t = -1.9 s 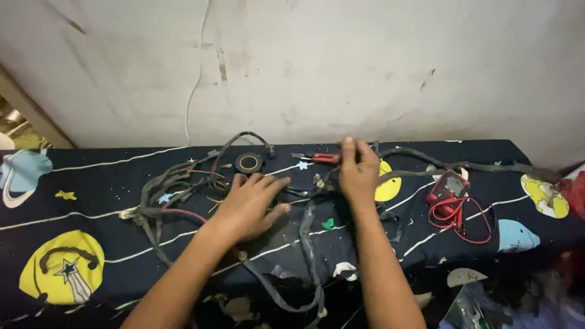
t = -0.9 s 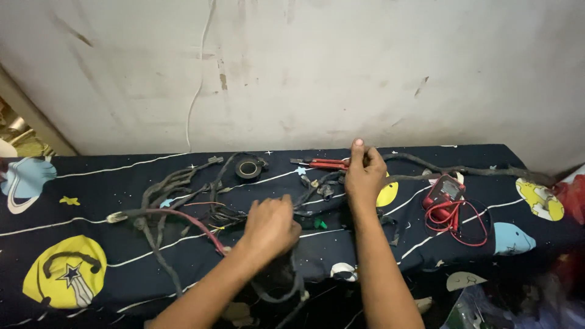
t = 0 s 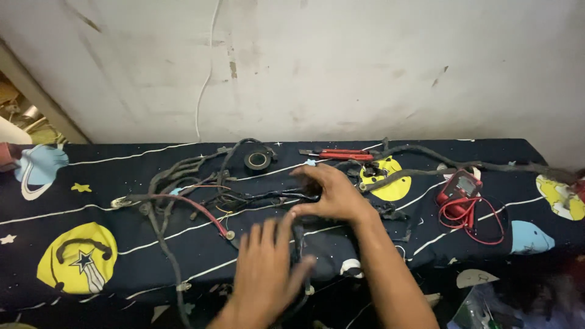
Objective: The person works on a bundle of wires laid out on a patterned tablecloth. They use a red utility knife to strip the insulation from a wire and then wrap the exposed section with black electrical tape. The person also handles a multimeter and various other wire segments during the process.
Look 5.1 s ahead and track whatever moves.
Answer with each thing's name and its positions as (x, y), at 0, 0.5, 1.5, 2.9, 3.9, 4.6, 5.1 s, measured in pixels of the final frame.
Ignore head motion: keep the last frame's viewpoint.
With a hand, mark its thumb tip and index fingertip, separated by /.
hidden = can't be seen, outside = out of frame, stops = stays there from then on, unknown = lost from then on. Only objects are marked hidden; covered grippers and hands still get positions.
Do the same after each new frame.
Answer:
left hand: (314, 259)/(292, 212) (288, 302)/(292, 267) (276, 302)/(279, 265) (256, 293)/(238, 251) (231, 219)/(209, 198) (242, 251)/(213, 221) (258, 296)/(250, 274)
right hand: (292, 214)/(290, 176) (294, 181)/(302, 169) (300, 176)/(307, 164) (297, 175)/(305, 163) (299, 173)/(309, 164) (326, 158)/(329, 149) (319, 155)/(323, 148)

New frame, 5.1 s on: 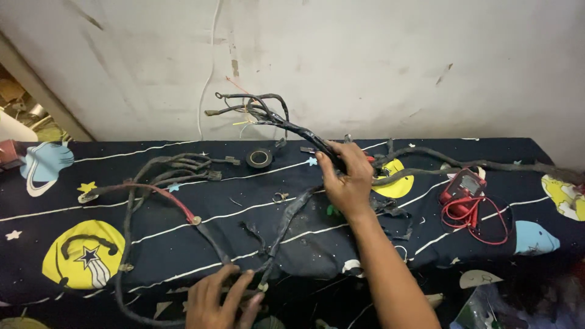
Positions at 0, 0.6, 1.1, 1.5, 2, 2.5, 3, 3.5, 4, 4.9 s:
black taped wiring harness: (300, 199) (300, 201) (304, 202) (307, 204) (304, 205) (307, 205) (289, 224) (277, 235) stops
left hand: (259, 293)/(252, 271) (254, 293)/(249, 266) (234, 287)/(233, 264) (230, 290)/(233, 269) (244, 299)/(243, 277) (266, 287)/(243, 278) (277, 277)/(259, 252) (269, 275)/(265, 253) (268, 277)/(263, 273) (271, 272)/(267, 253)
right hand: (321, 153)/(325, 146) (309, 151)/(309, 142) (331, 147)/(321, 136) (329, 153)/(315, 137) (329, 151)/(326, 146) (345, 159)/(338, 155) (286, 242)/(272, 223) (273, 245)/(267, 239) (269, 243)/(272, 242) (271, 239)/(268, 235)

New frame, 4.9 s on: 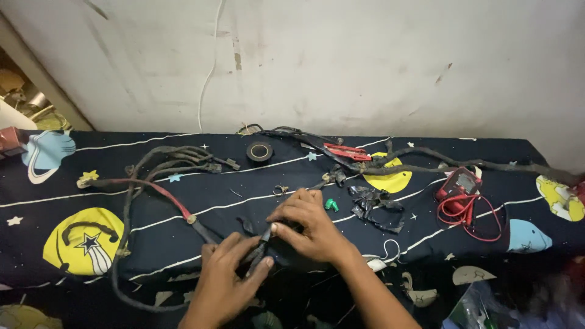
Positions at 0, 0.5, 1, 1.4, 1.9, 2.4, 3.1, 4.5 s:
black taped wiring harness: (272, 225) (285, 198) (285, 192) stops
scrap of old black tape: hidden hidden hidden hidden hidden (284, 202) (272, 225) (306, 206)
left hand: (269, 260)/(265, 242) (255, 236)/(248, 243) (256, 234)/(251, 246) (252, 231)/(253, 236) (253, 238)/(256, 233) (261, 229)/(255, 237) (254, 215)/(246, 238) (256, 217)/(255, 223)
right hand: (270, 227)/(268, 223) (268, 235)/(281, 227) (258, 242)/(277, 240) (272, 230)/(277, 235) (331, 194)/(331, 206) (283, 215)/(292, 211) (287, 231)/(290, 228) (313, 205)/(306, 200)

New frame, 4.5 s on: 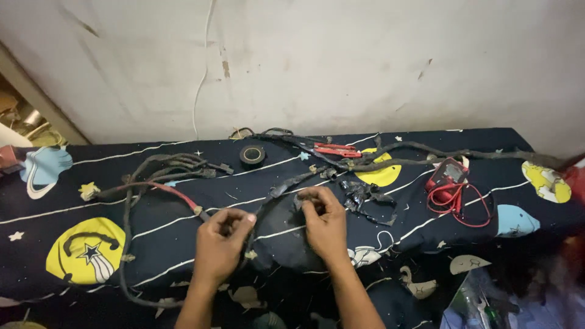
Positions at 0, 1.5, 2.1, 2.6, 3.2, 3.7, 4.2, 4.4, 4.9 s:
black taped wiring harness: (282, 188) (294, 196) (280, 197) (284, 196) (285, 200) (288, 200) (282, 200) (281, 200) (276, 207)
left hand: (252, 217)/(251, 223) (275, 256)/(269, 230) (268, 248)/(262, 227) (267, 248)/(262, 223) (275, 256)/(267, 234) (259, 228)/(262, 235) (249, 224)/(256, 229) (252, 222)/(257, 231) (249, 221)/(251, 232)
right hand: (306, 202)/(299, 197) (321, 207)/(315, 199) (270, 224)/(260, 224) (267, 232)/(262, 226) (266, 225)/(270, 226) (268, 223)/(266, 224) (271, 222)/(268, 219) (273, 220)/(267, 221) (278, 208)/(275, 200)

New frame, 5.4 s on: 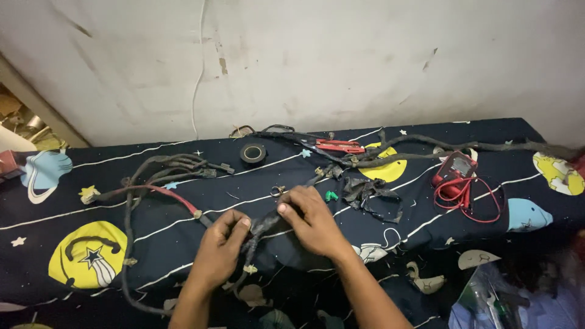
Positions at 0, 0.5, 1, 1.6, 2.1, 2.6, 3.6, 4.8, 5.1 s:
black taped wiring harness: (280, 208) (282, 203) (282, 199) (279, 188) (279, 176) (278, 176) (278, 179) (270, 184) (269, 182)
left hand: (246, 221)/(248, 232) (251, 223)/(254, 230) (248, 269)/(249, 252) (263, 260)/(254, 245) (278, 248)/(263, 232) (260, 229)/(264, 215) (247, 221)/(260, 218) (259, 239)/(263, 230) (260, 238)/(264, 231)
right hand: (280, 206)/(281, 211) (279, 206)/(281, 211) (277, 203)/(279, 207) (272, 213)/(278, 206) (270, 229)/(273, 223) (272, 224)/(276, 228) (271, 224)/(272, 223) (270, 236)/(271, 235) (265, 235)/(270, 235)

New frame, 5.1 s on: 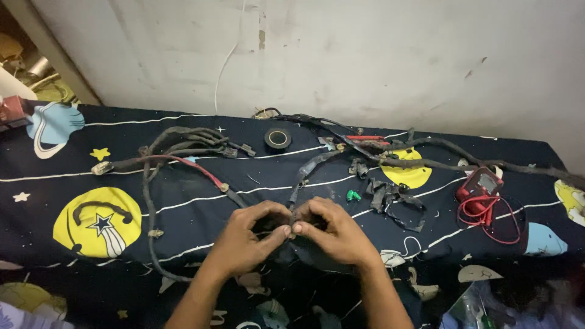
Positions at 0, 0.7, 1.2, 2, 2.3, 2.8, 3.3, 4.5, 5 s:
black taped wiring harness: (303, 172) (303, 169) (304, 170) (306, 171) (310, 169) (310, 167) (313, 170) stops
left hand: (287, 228)/(292, 222) (283, 220)/(287, 212) (279, 222)/(284, 213) (282, 218)/(285, 211) (283, 215)/(285, 210) (288, 218)/(287, 211) (281, 224)/(289, 212) (284, 222)/(290, 218) (300, 232)/(295, 216)
right hand: (293, 226)/(296, 226) (289, 232)/(294, 226) (287, 239)/(293, 233) (297, 220)/(293, 221) (296, 221)/(292, 211) (298, 221)/(293, 210) (298, 224)/(304, 224) (302, 223)/(307, 228) (303, 219)/(310, 223)

